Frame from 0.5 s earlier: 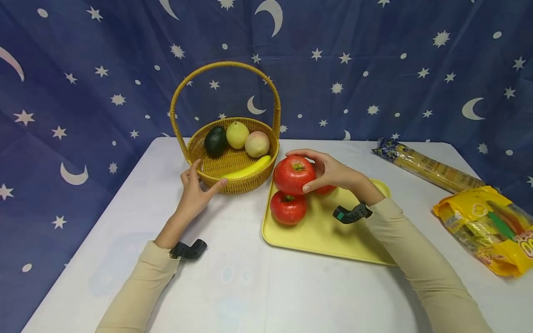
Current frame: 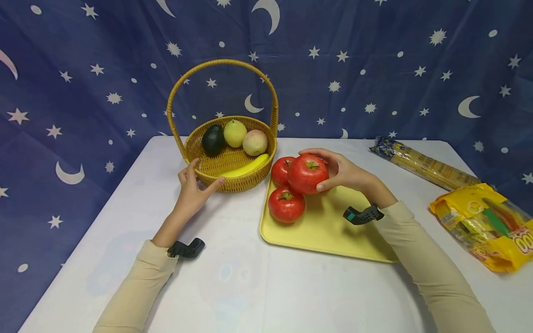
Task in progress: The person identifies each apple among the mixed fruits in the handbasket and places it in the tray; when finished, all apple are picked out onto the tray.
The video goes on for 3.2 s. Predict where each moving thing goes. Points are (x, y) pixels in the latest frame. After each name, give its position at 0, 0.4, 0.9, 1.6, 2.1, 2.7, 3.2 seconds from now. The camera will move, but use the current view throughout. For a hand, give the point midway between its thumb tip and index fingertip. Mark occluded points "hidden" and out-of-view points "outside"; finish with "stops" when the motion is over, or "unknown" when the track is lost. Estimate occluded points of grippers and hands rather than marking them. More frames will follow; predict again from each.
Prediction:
large red apple: (307, 174) (315, 181) (325, 188) (333, 200) (331, 211) (326, 213) (324, 209)
right hand: (306, 171) (314, 178) (323, 185) (332, 197) (330, 207) (326, 208) (326, 204)

